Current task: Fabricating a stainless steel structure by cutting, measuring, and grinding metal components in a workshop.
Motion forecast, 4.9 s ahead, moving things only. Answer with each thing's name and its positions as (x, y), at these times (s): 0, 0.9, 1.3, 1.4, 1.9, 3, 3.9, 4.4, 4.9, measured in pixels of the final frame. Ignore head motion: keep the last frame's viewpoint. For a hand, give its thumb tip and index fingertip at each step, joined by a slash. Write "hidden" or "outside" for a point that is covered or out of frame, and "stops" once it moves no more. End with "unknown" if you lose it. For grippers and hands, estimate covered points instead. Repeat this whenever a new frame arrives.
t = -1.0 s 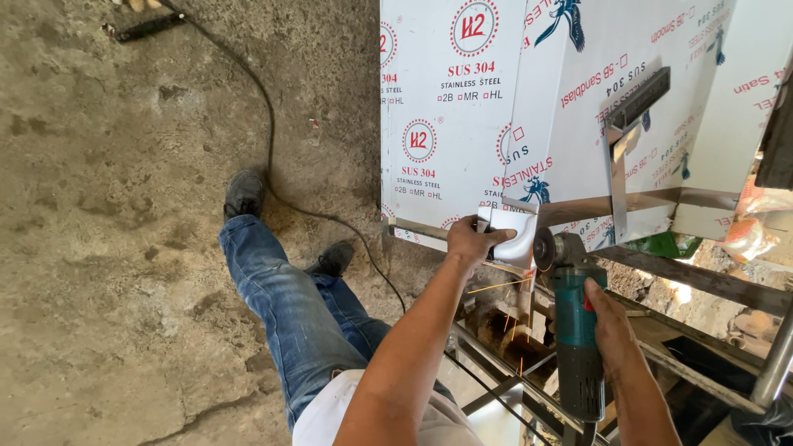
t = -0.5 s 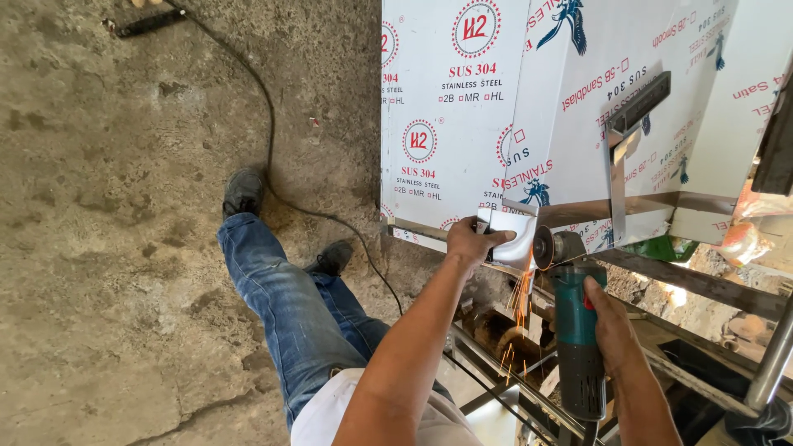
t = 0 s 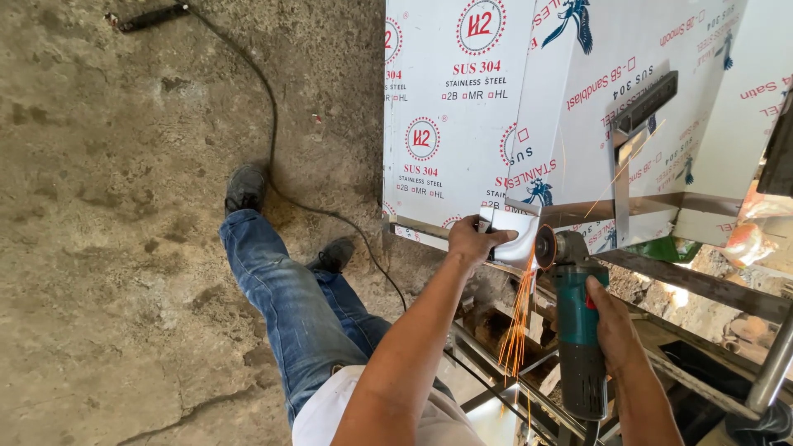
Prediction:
teal angle grinder: (579, 318) (577, 313) (577, 309) (576, 308) (573, 307) (566, 310) stops
left hand: (513, 236)/(488, 219) (512, 235)/(489, 221) (513, 236)/(487, 219) (511, 235)/(487, 220) (512, 235)/(485, 218) (511, 234)/(483, 218) (510, 233)/(479, 215) (507, 233)/(476, 216) (505, 232)/(468, 213)
right hand: (594, 280)/(565, 297) (593, 274)/(564, 294) (593, 271)/(566, 291) (593, 270)/(566, 291) (591, 268)/(563, 289) (581, 268)/(556, 286) (582, 265)/(557, 283) (584, 260)/(558, 280) (580, 262)/(553, 277)

